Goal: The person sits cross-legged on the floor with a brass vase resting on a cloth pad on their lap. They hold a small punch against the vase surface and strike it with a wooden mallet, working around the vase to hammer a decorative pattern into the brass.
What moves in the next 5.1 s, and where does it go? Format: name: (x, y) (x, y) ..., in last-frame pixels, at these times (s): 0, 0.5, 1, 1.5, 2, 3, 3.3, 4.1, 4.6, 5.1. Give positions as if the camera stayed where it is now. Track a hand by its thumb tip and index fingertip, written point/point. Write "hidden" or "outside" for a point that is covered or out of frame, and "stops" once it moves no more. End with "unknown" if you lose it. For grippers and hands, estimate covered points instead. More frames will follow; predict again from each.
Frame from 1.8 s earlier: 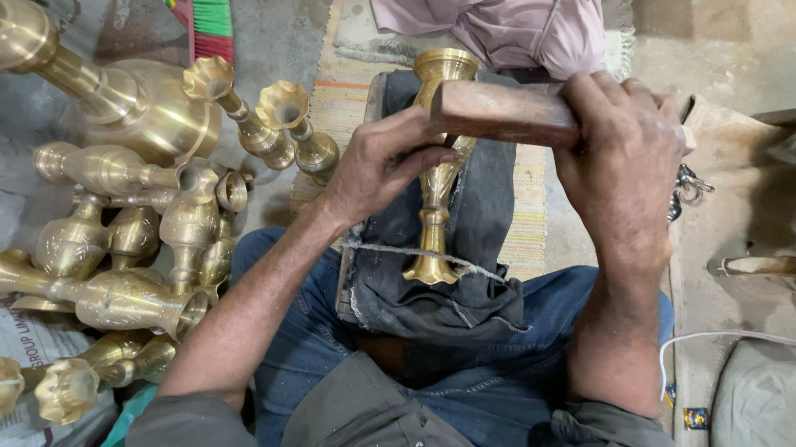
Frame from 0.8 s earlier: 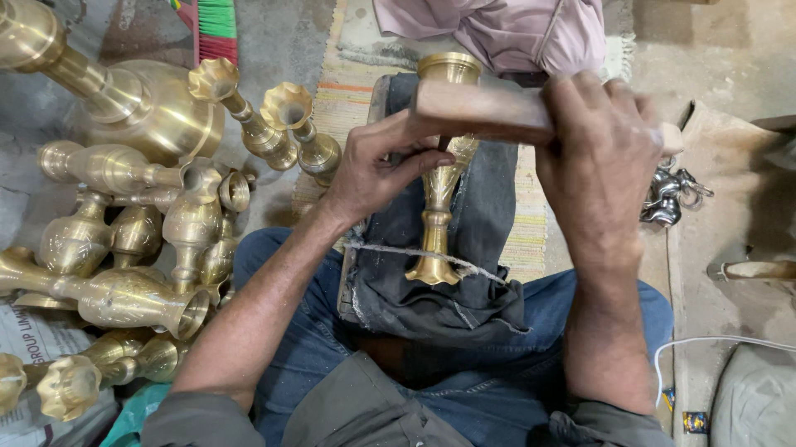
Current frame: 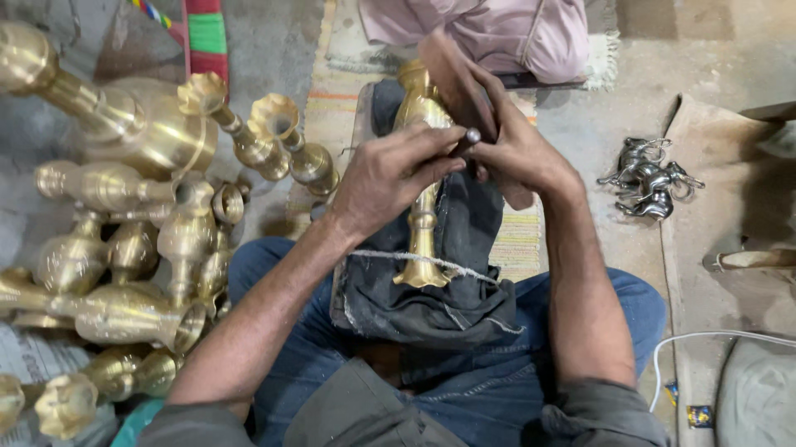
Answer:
wooden mallet: (473, 109) (564, 80) (557, 84) (517, 110) (557, 80) (512, 118) (504, 133) (507, 132) (515, 116) (512, 123)
small metal punch: (465, 143) (470, 143) (465, 142) (456, 144) (452, 140) (455, 156) (451, 165) (452, 163) (448, 161) (443, 159)
left hand: (460, 173)/(466, 133) (463, 170)/(472, 129) (458, 171)/(466, 128) (455, 168)/(456, 135) (448, 170)/(452, 130) (451, 188)/(450, 152) (452, 192)/(444, 171) (452, 191)/(451, 169) (446, 190)/(447, 157) (443, 189)/(445, 151)
right hand: (456, 142)/(468, 70) (532, 101)/(553, 72) (539, 108)/(561, 84) (531, 118)/(548, 92) (541, 118)/(562, 83) (521, 137)/(541, 113) (516, 150)/(531, 119) (526, 146)/(541, 123) (520, 144)/(537, 117) (525, 140)/(547, 117)

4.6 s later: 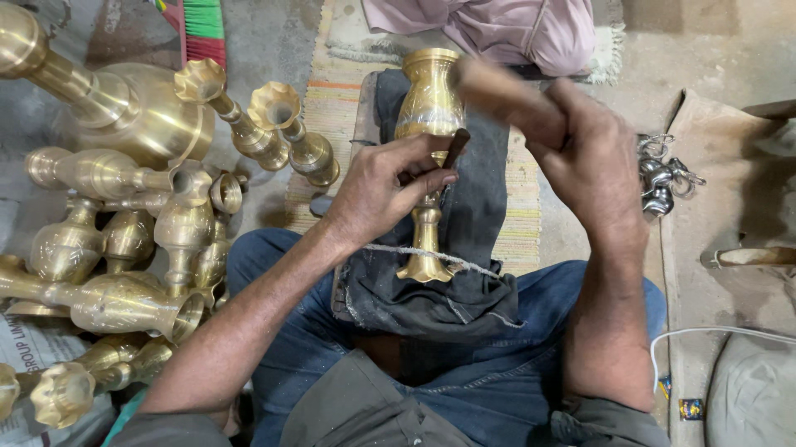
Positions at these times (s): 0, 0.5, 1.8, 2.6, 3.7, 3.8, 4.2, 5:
wooden mallet: (522, 107) (520, 113) (533, 112) (520, 112) (457, 82) (442, 75) (489, 103) (569, 90)
small metal punch: (453, 151) (448, 149) (445, 149) (438, 153) (365, 133) (368, 136) (431, 138) (465, 154)
left hand: (450, 182)/(452, 148) (447, 181)/(450, 141) (447, 179)/(450, 139) (442, 176)/(447, 144) (368, 142)/(366, 113) (374, 142)/(373, 114) (437, 168)/(440, 130) (462, 183)/(471, 143)
right hand: (527, 136)/(545, 108) (531, 132)/(555, 108) (561, 126)/(571, 93) (552, 113)/(555, 85) (441, 143)/(476, 38) (431, 143)/(467, 36) (463, 141)/(476, 67) (543, 127)/(570, 98)

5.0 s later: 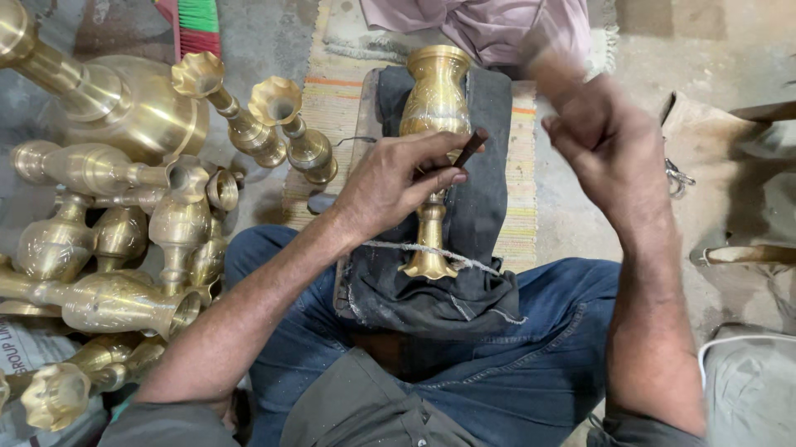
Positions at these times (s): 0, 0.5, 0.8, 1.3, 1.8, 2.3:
wooden mallet: (570, 89) (537, 123) (578, 76) (527, 116) (521, 109) (526, 86)
small metal punch: (468, 151) (459, 152) (456, 149) (449, 150) (443, 150) (435, 150)
left hand: (465, 180)/(473, 140) (460, 181)/(466, 145) (455, 181)/(461, 146) (448, 181)/(450, 145) (446, 184)/(453, 141) (439, 181)/(449, 147)
right hand: (543, 125)/(571, 97) (555, 144)/(578, 116) (555, 132)/(581, 104) (542, 130)/(571, 104) (537, 123)/(560, 101) (537, 124)/(553, 97)

